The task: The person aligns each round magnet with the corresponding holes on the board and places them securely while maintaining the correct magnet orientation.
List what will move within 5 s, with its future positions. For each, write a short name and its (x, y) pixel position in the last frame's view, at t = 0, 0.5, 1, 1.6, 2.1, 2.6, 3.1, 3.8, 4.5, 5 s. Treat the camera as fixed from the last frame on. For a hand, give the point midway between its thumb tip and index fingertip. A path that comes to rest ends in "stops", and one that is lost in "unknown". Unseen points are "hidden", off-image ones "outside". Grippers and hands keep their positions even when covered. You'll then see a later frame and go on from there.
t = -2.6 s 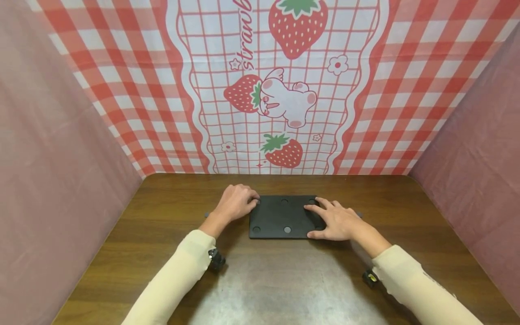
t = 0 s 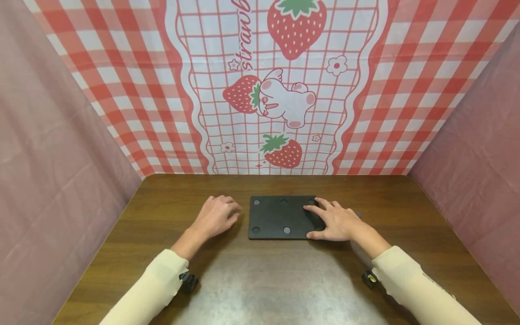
left hand: (245, 211) (241, 213) (238, 215) (232, 216) (227, 215) (224, 214) (219, 214) stops

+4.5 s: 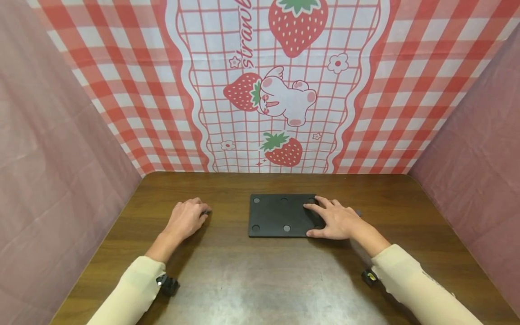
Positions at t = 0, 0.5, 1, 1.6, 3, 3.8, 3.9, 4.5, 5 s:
round gray magnet: (205, 213) (205, 213) (204, 213) (202, 213) (201, 212) (206, 212) (208, 212) (213, 212) (220, 213)

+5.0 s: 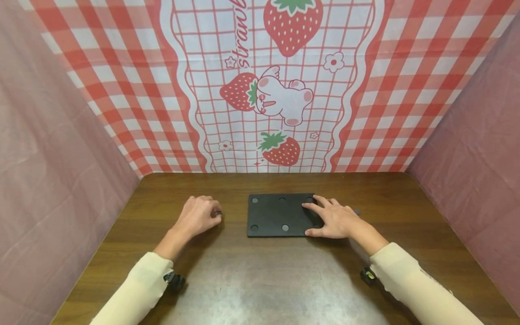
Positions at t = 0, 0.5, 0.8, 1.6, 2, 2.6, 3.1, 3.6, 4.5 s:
round gray magnet: (218, 213) (224, 212) (226, 212) (233, 213) (237, 214) (242, 214) (248, 218) (250, 223) (252, 226)
left hand: (223, 214) (231, 213) (234, 213) (241, 213) (244, 215) (251, 216) (256, 219) (258, 222) (261, 226)

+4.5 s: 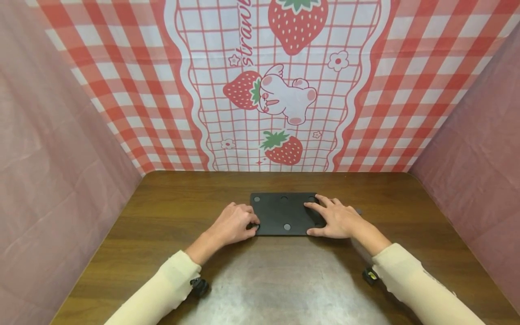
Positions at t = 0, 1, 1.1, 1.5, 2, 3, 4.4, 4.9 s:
left hand: (262, 226) (263, 226) (263, 226) (263, 225) (263, 222) (252, 216) (264, 212) (265, 213)
right hand: (309, 217) (310, 217) (309, 217) (309, 217) (311, 214) (325, 210) (336, 208) (342, 213)

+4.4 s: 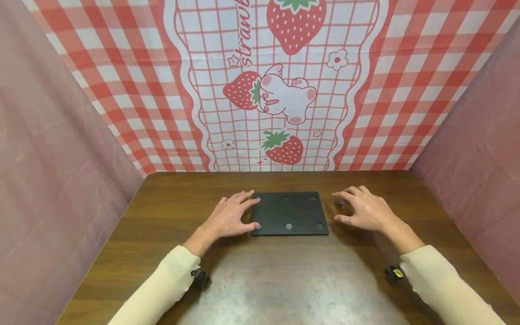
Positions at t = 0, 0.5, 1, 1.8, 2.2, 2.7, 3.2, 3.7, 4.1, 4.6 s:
right hand: (337, 207) (343, 212) (348, 218) stops

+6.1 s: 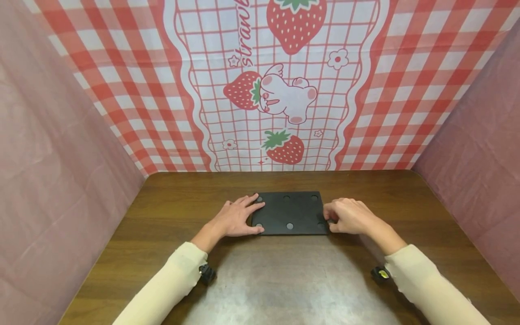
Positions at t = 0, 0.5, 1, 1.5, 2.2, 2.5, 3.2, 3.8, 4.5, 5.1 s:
right hand: (334, 223) (330, 223) (327, 225) (325, 226) (325, 225) (324, 225) (324, 221) (330, 219) (334, 215) (336, 211)

